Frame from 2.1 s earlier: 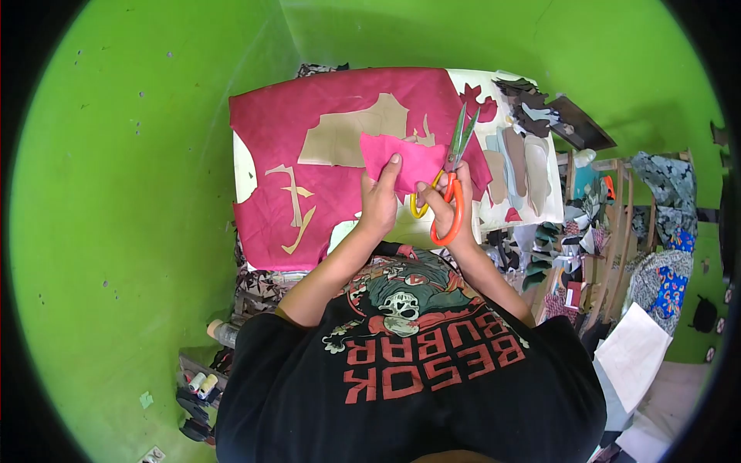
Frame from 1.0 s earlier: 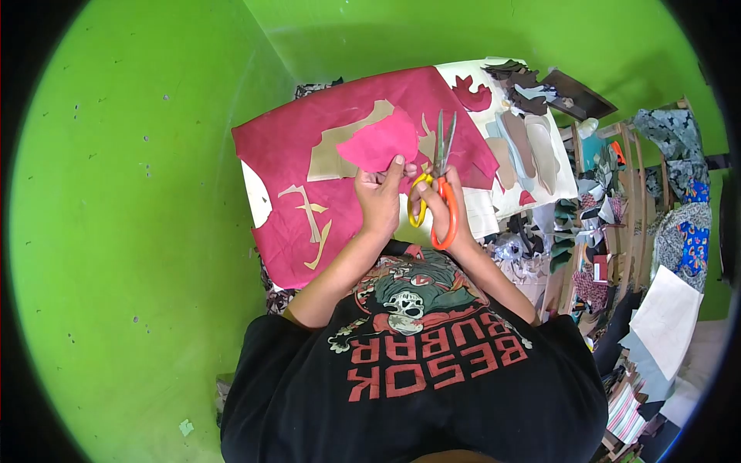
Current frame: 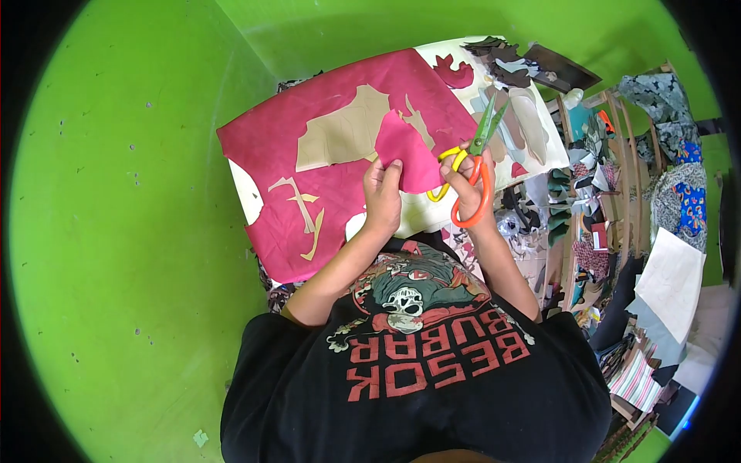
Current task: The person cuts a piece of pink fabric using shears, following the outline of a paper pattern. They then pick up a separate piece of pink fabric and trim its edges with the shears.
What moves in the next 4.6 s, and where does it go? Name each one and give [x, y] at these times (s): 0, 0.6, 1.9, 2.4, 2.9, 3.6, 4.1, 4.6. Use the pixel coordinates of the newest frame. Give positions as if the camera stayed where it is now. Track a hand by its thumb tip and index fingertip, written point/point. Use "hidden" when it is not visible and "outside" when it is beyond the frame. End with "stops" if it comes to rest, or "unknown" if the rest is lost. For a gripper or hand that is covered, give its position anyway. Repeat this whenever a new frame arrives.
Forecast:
small pink fabric piece: [406, 153] [395, 157] [371, 154] [390, 153] [440, 146] [458, 140] [431, 120] [419, 109]
shears with orange and yellow handles: [474, 156] [463, 154] [434, 181] [448, 165] [473, 145] [490, 133] [475, 130] [473, 130]
left hand: [398, 163]/[403, 152] [390, 161]/[382, 145] [380, 173]/[376, 159] [395, 166]/[390, 157] [444, 163]/[426, 138] [463, 160]/[443, 140] [432, 135]/[421, 119] [418, 121]/[407, 106]
right hand: [444, 170]/[462, 148] [435, 164]/[451, 145] [412, 193]/[421, 183] [432, 173]/[437, 168] [459, 166]/[463, 146] [482, 151]/[478, 132] [463, 150]/[460, 130] [454, 149]/[456, 129]

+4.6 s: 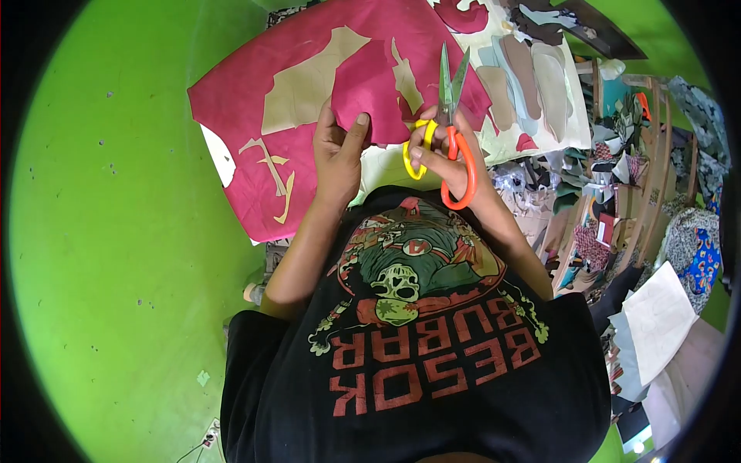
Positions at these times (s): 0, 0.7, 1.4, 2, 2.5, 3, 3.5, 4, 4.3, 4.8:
small pink fabric piece: [370, 93] [385, 109] [368, 109] [389, 114] [336, 127] [340, 143] [329, 147] [323, 146] stops
shears with orange and yellow handles: [447, 126] [448, 119] [464, 165] [441, 171] [436, 162] [417, 161] [396, 157] [388, 151] stops
left hand: [365, 114]/[354, 87] [396, 140]/[386, 118] [384, 139]/[370, 114] [396, 137]/[368, 104] [362, 130]/[358, 125] [361, 131]/[364, 127] [355, 127]/[368, 134] [351, 124]/[365, 130] [354, 126]/[363, 128] [352, 130]/[360, 133]
right hand: [412, 154]/[422, 122] [426, 145]/[429, 119] [464, 198]/[459, 167] [435, 208]/[432, 171] [432, 198]/[425, 161] [410, 188]/[409, 161] [395, 199]/[394, 158] [385, 196]/[390, 150] [380, 196]/[389, 150] [373, 190]/[387, 152]

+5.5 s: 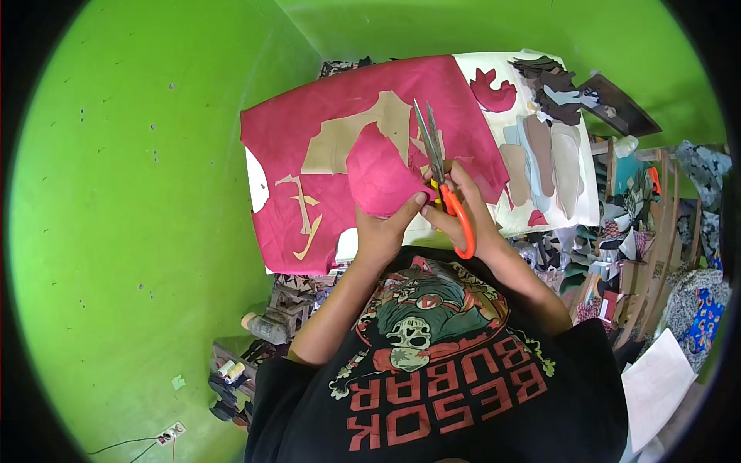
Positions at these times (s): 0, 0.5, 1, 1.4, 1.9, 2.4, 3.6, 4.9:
small pink fabric piece: [383, 174] [389, 172] [392, 160] [389, 166] [426, 171] [433, 175] [452, 135] [487, 160]
shears with orange and yellow handles: [442, 184] [449, 179] [444, 186] [461, 189] [464, 182] [488, 185] [494, 226] [501, 232]
left hand: [421, 196]/[411, 174] [423, 195]/[417, 176] [404, 179]/[376, 150] [399, 194]/[361, 148] [398, 187]/[388, 159] [412, 199]/[399, 156] [450, 180]/[424, 124] [490, 204]/[463, 136]
right hand: [422, 210]/[431, 179] [436, 206]/[436, 181] [433, 212]/[429, 188] [433, 215]/[441, 182] [435, 206]/[443, 180] [459, 201]/[470, 178] [480, 264]/[496, 235] [501, 273]/[481, 223]

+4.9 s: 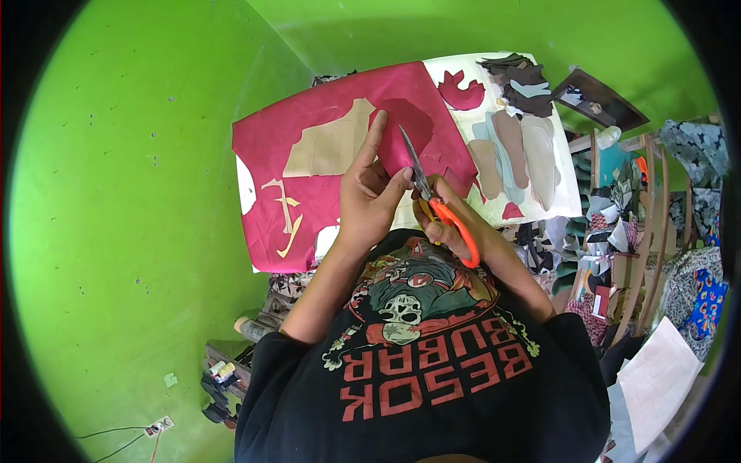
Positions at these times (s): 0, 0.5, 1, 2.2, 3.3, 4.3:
small pink fabric piece: [404, 132] [406, 131] [406, 131] [400, 128] [389, 145] [344, 159]
shears with orange and yellow handles: [431, 200] [428, 198] [424, 192] [424, 188] [417, 196] [368, 197]
left hand: [411, 171]/[381, 114] [412, 170]/[382, 111] [409, 168]/[381, 110] [411, 171]/[358, 101] [375, 146]/[365, 125] [342, 175]/[328, 156]
right hand: [426, 234]/[418, 197] [438, 233]/[414, 195] [436, 230]/[410, 193] [423, 229]/[418, 185] [421, 239]/[422, 200] [356, 218]/[370, 196]

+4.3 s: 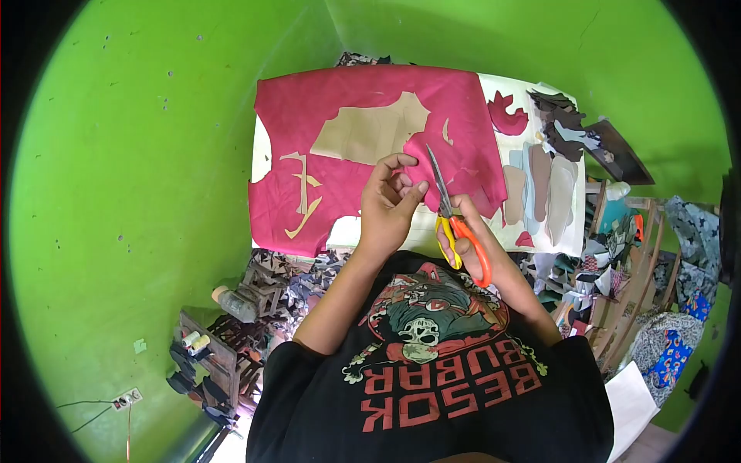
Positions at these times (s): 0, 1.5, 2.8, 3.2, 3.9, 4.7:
small pink fabric piece: [431, 169] [425, 174] [450, 154] [432, 158] [427, 160] [438, 161]
left hand: [425, 185]/[413, 161] [420, 190]/[424, 150] [434, 160]/[429, 141] [423, 149]/[434, 163] [426, 161]/[426, 156] [436, 165]/[444, 163]
right hand: [443, 240]/[441, 212] [426, 249]/[440, 216] [431, 234]/[460, 199] [418, 244]/[446, 200] [415, 244]/[451, 202] [437, 230]/[452, 200]

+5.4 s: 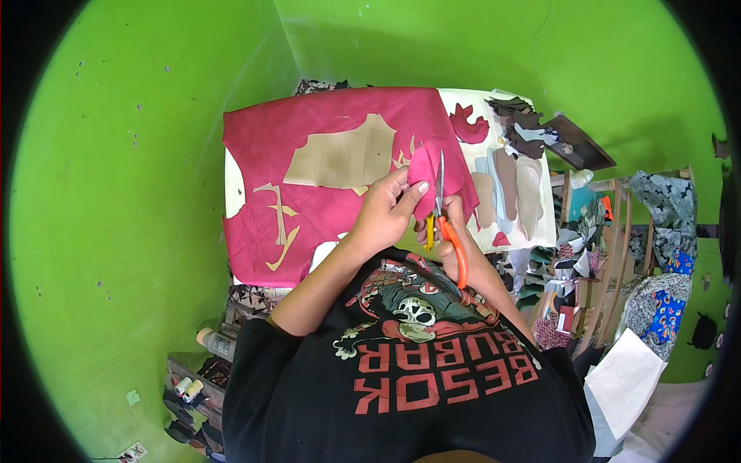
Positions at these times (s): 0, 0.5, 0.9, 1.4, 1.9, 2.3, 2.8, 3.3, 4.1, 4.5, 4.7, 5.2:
left hand: [425, 185]/[427, 188] [423, 187]/[423, 188] [429, 190]/[436, 184] [418, 175]/[414, 186] [415, 175]/[413, 183] [416, 174]/[411, 185] [418, 177]/[422, 192] [421, 179]/[428, 197] [417, 180]/[421, 188] [425, 184]/[429, 201] [430, 189]/[437, 203] [427, 184]/[428, 191]
right hand: [444, 251]/[436, 206] [426, 248]/[436, 210] [432, 249]/[436, 201] [440, 247]/[433, 206] [437, 246]/[430, 210] [435, 233]/[429, 208] [444, 249]/[435, 202] [464, 250]/[432, 197] [442, 244]/[430, 203] [464, 245]/[429, 200] [467, 245]/[432, 199] [449, 249]/[435, 202]

